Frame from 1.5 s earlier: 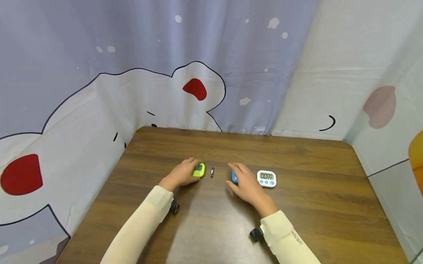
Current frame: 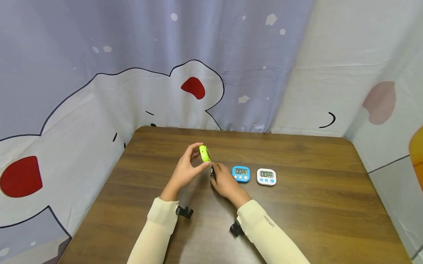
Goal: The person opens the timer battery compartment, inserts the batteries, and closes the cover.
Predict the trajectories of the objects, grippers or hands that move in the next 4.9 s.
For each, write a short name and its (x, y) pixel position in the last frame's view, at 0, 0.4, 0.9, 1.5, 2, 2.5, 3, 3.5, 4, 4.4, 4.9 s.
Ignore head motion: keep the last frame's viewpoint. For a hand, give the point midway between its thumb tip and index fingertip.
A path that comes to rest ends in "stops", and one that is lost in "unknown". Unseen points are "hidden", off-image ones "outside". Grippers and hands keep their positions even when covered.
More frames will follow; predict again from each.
green digital timer: (205, 154) (206, 153) (211, 154) (219, 158) (223, 160) (226, 162) (231, 163) (231, 165) (234, 172) stops
green battery cover: hidden (206, 147) (216, 157) (223, 161) (228, 163) (232, 165) (237, 165) (237, 167) (240, 174) stops
left hand: (204, 152) (201, 152) (211, 152) (217, 156) (220, 159) (224, 160) (226, 160) (228, 161) (232, 167) stops
right hand: (210, 170) (209, 169) (215, 160) (219, 162) (223, 162) (227, 164) (234, 164) (233, 166) (237, 175) stops

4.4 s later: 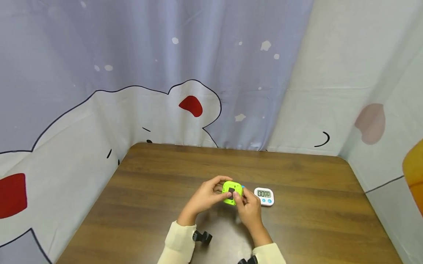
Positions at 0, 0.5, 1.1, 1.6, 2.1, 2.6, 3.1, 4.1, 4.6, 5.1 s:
green digital timer: (232, 193) (232, 192) (232, 193) (230, 194) (230, 194) (227, 191) (226, 190) (215, 176) stops
green battery cover: (239, 194) (238, 193) (238, 194) (237, 195) (238, 194) (238, 190) (239, 187) (218, 206) (219, 213) (218, 214)
left hand: (229, 186) (230, 185) (230, 185) (229, 187) (229, 186) (226, 184) (225, 183) (212, 170) stops
right hand: (233, 194) (234, 193) (236, 198) (236, 201) (235, 201) (234, 195) (234, 189) (217, 203) (216, 207) (217, 207)

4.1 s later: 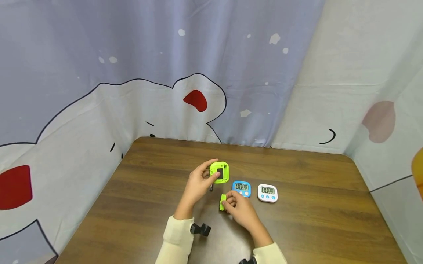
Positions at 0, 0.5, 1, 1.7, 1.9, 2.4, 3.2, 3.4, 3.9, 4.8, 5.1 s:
small battery: (211, 187) (211, 187) (211, 187) (211, 187) (211, 187) (212, 190) (209, 195) (209, 192) (226, 182) (234, 177) (235, 175)
right hand: (220, 199) (220, 203) (220, 203) (210, 187) (210, 185) (209, 184) (210, 192) (210, 190) (222, 182) (234, 179) (234, 178)

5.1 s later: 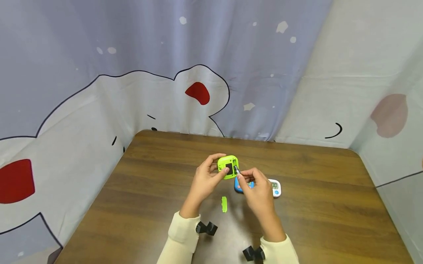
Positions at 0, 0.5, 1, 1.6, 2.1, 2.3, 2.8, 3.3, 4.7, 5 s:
green digital timer: (228, 167) (232, 169) (231, 169) (230, 168) (233, 174) (234, 176) (235, 174) (235, 175) (227, 169) (227, 169)
right hand: (237, 174) (239, 173) (235, 173) (239, 170) (239, 174) (239, 175) (240, 173) (240, 171) (240, 172) (225, 188)

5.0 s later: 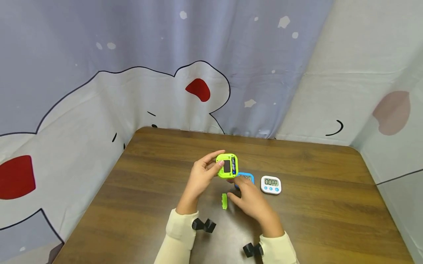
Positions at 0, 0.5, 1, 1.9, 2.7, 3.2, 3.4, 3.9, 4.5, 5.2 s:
green digital timer: (227, 166) (227, 165) (226, 165) (227, 166) (227, 167) (231, 169) (234, 171) (236, 172) stops
small battery: (234, 166) (233, 165) (233, 165) (234, 166) (234, 167) (238, 170) (240, 172) (242, 174) hidden hidden
green battery cover: (225, 201) (224, 201) (224, 201) (222, 205) (238, 182) (247, 175) stops
left hand: (221, 156) (221, 156) (221, 156) (222, 157) (223, 158) (227, 160) (230, 162) (231, 162) stops
right hand: (225, 186) (221, 198) (221, 200) (219, 202) (237, 178) (247, 172) (247, 171) (245, 171) (245, 171) (246, 174)

